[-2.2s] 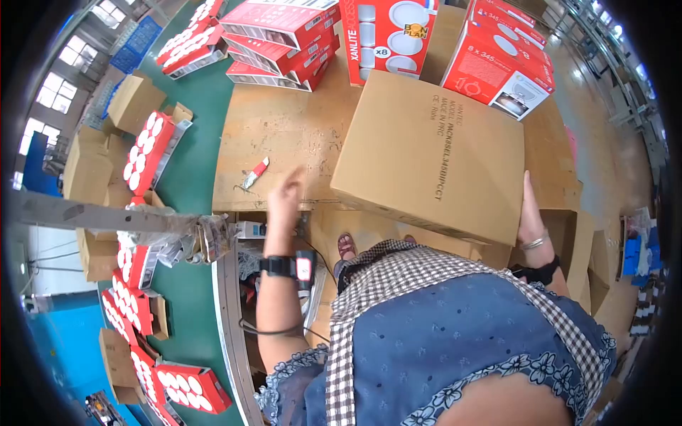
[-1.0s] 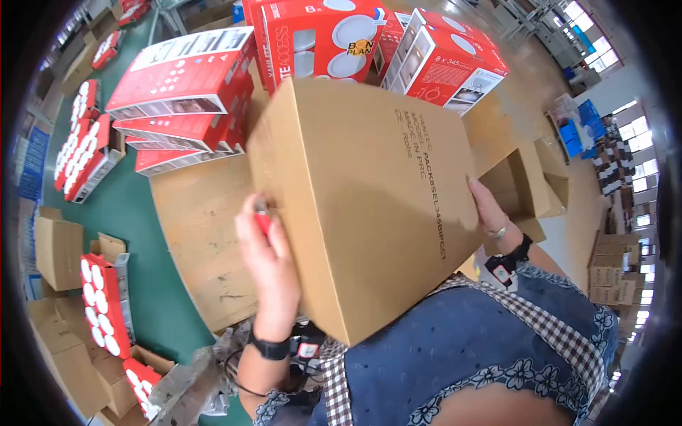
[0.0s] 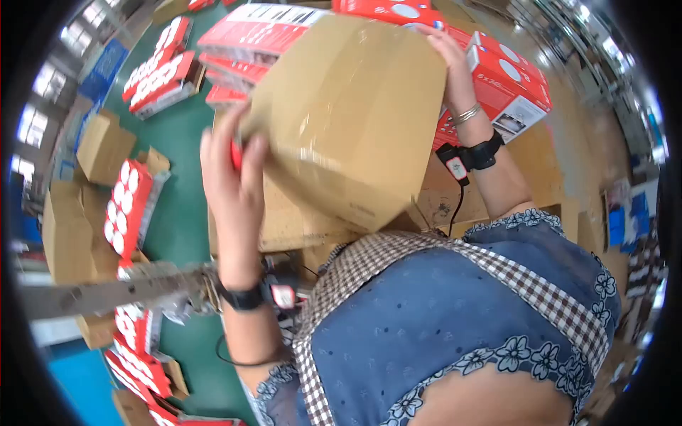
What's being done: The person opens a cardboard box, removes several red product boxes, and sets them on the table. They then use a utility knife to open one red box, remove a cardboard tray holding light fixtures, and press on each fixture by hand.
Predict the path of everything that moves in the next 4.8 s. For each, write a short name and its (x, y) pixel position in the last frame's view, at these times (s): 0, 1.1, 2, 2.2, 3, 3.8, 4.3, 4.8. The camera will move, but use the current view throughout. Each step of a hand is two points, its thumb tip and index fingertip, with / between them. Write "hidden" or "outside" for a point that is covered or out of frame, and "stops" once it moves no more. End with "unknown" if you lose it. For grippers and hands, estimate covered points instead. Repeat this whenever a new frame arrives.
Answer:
brown cardboard shipping box: (343, 122) (371, 116) (366, 105) (367, 106) (350, 109) (344, 110) (342, 105) (415, 82)
small red utility knife: (237, 152) (247, 210) (252, 208) (252, 206) (213, 175) (221, 133) (269, 198) (473, 2)
left hand: (252, 137)/(242, 104) (249, 194)/(260, 182) (259, 190)/(268, 180) (260, 188)/(270, 178) (237, 159)/(239, 148) (238, 119)/(231, 120) (277, 189)/(262, 187) (423, 3)/outside
right hand: (432, 38)/(416, 29) (455, 53)/(443, 43) (457, 53)/(442, 44) (459, 54)/(445, 44) (454, 61)/(445, 49) (438, 72)/(437, 48) (433, 69)/(434, 46) (441, 87)/(461, 63)

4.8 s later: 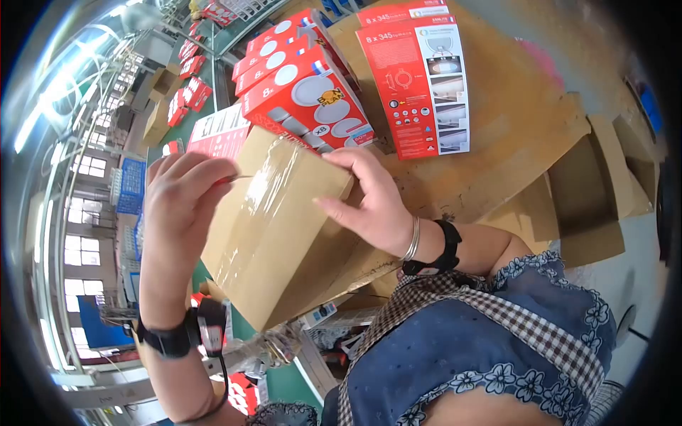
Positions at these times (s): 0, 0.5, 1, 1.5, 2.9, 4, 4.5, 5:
brown cardboard shipping box: (286, 229) (291, 219) (281, 198) (264, 210) (271, 212) (273, 208) (276, 207) (281, 202)
small red utility knife: (224, 181) (235, 160) (246, 142) (255, 128) (251, 119) (264, 113) hidden hidden
left hand: (225, 184)/(226, 173) (287, 146)/(300, 136) (276, 128)/(288, 127) (261, 146)/(276, 116) (250, 119)/(243, 123) (255, 111)/(253, 108) (264, 108)/(254, 108) (276, 111)/(274, 105)
right hand: (321, 202)/(330, 157) (314, 215)/(330, 162) (322, 205)/(332, 157) (320, 182)/(321, 143) (284, 148)/(297, 135) (293, 136)/(307, 136) (296, 137)/(310, 139) (298, 133)/(304, 134)

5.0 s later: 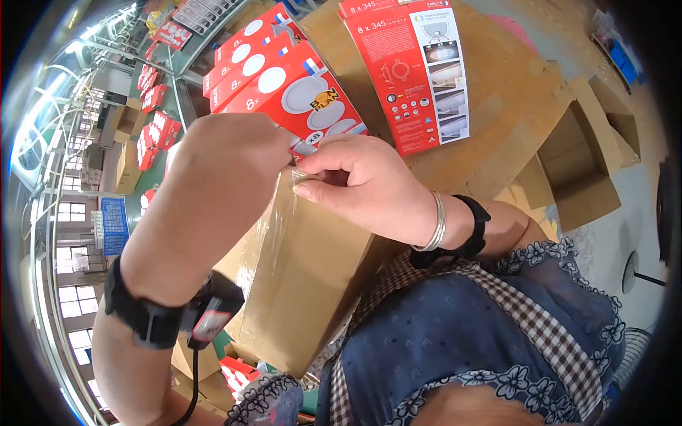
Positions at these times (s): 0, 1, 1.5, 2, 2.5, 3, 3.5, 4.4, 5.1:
brown cardboard shipping box: (298, 266) (289, 269) (293, 272) (311, 296) (315, 269) (306, 270) (299, 237) (276, 261) (275, 245)
small red utility knife: hidden (252, 251) (266, 296) (274, 316) hidden hidden hidden hidden hidden
bunch of four red product boxes: hidden hidden hidden (295, 278) (291, 249) (286, 267) (282, 232) (264, 262) (277, 239)
row of red product boxes with photo panels: (410, 75) (410, 75) (410, 75) (410, 75) (410, 75) (410, 75) (410, 75) (410, 75) (434, 47)
left hand: (272, 162)/(269, 157) (246, 260)/(240, 250) (240, 317)/(238, 315) (280, 316)/(269, 310) (234, 320)/(229, 310) (263, 340)/(243, 333) (253, 365)/(238, 354) (178, 269)/(174, 233) (179, 306)/(166, 281)
right hand: (302, 188)/(307, 184) (300, 195)/(301, 180) (297, 198)/(297, 182) (423, 252)/(429, 244) (382, 200)/(349, 212) (367, 151)/(358, 133) (405, 189)/(396, 126) (337, 200)/(321, 183) (459, 131)/(471, 100)

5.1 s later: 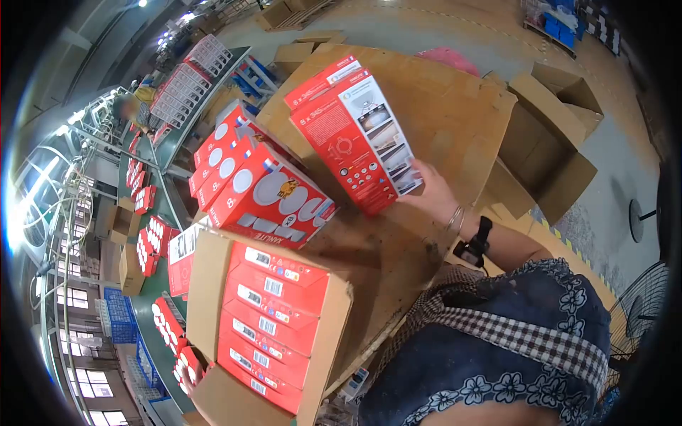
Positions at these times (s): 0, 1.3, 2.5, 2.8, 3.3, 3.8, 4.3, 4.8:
brown cardboard shipping box: (272, 325) (251, 370) (534, 193) (568, 200) (466, 90) (437, 46) (381, 22) outside
bunch of four red product boxes: (272, 319) (251, 387) hidden hidden hidden hidden hidden (409, 160)
row of red product boxes with photo panels: (357, 136) (310, 239) stops
left hand: (197, 378)/(183, 360) (317, 420)/(310, 413) (493, 300)/(409, 218) (508, 219)/(463, 168) (363, 44)/(371, 63) outside outside outside
right hand: (397, 199)/(404, 166) (340, 321)/(310, 292) (567, 220)/(542, 196) (607, 186)/(584, 165) (548, 56)/(533, 84) outside/(500, 18) outside unknown

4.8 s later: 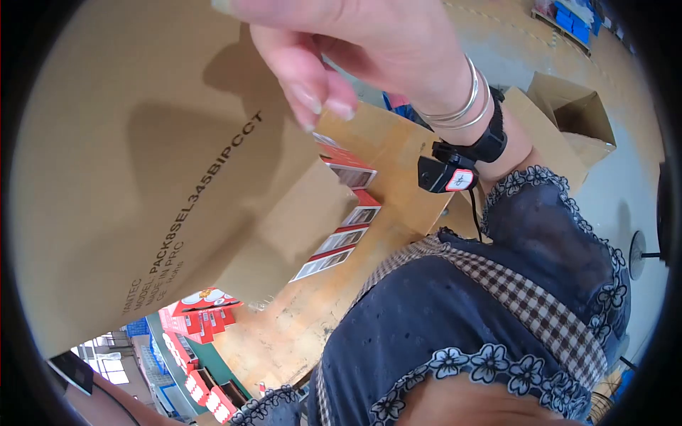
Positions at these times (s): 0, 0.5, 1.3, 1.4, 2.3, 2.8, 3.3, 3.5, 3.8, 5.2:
brown cardboard shipping box: (165, 170) (125, 152) (118, 379) (127, 417) outside outside outside outside outside hidden
right hand: outside (197, 96)/(166, 6) (229, 406)/(161, 316) outside/(170, 364) outside outside outside outside outside (176, 351)/(116, 309)

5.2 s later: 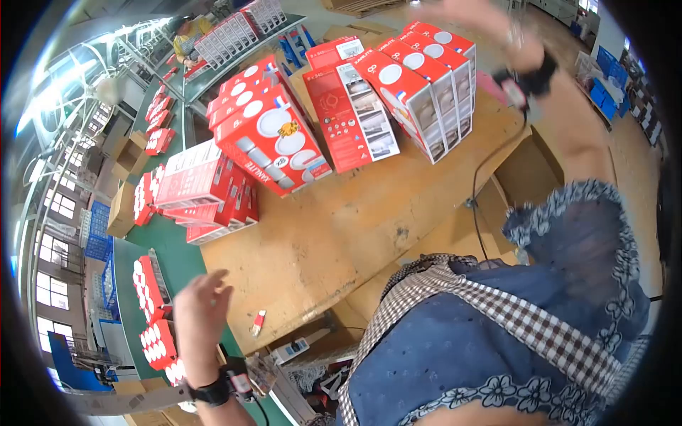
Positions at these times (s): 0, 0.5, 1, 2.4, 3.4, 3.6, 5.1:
bunch of four red product boxes: (424, 91) (396, 66) (401, 72) (391, 81) stops
single red Xanlite product box: (194, 176) (194, 176) (194, 176) (194, 176) (194, 176) (194, 176) (228, 225)
left hand: (241, 284)/(237, 267) (340, 140)/(327, 133) (421, 131)/(382, 104) (182, 257)/(196, 255) (180, 229)/(185, 231) (182, 224)/(193, 226) (205, 243)/(173, 225)
right hand: (422, 33)/outside (442, 85)/(466, 45) (465, 52)/(455, 55) (282, 231)/(271, 221) (277, 254)/(301, 241) (134, 182)/(152, 160) (251, 233)/(244, 191)

